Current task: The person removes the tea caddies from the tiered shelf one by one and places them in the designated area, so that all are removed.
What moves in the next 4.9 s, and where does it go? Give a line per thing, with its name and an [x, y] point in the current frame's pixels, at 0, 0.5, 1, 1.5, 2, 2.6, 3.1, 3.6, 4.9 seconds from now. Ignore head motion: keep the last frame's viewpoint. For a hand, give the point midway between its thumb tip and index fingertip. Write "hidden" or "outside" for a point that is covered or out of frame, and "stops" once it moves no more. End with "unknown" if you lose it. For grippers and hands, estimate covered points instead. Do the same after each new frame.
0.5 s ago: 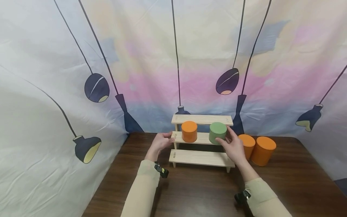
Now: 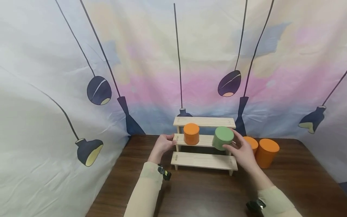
green round tea caddy: [223, 138] [251, 145] [284, 154] [298, 157] [290, 161] [287, 163] [286, 161] hidden [285, 159]
right hand: [223, 137] [252, 145] [287, 153] [300, 156] [295, 159] [291, 161] [288, 159] unknown

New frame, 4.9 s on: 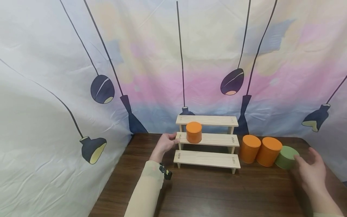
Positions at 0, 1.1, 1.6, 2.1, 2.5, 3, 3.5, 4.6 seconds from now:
right hand: [302, 150] [287, 145] [246, 143] [213, 139] [202, 136] [195, 133] [192, 131] [191, 131]

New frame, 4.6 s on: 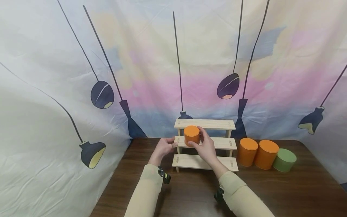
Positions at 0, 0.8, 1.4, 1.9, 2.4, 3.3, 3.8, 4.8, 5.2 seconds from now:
short orange tea caddy: [192, 136] [195, 138] [204, 142] [218, 146] [240, 151] [283, 146] [302, 148] [312, 157] [309, 162]
right hand: [189, 134] [192, 137] [202, 140] [217, 143] [241, 148] [285, 143] [304, 144] [315, 156] [312, 160]

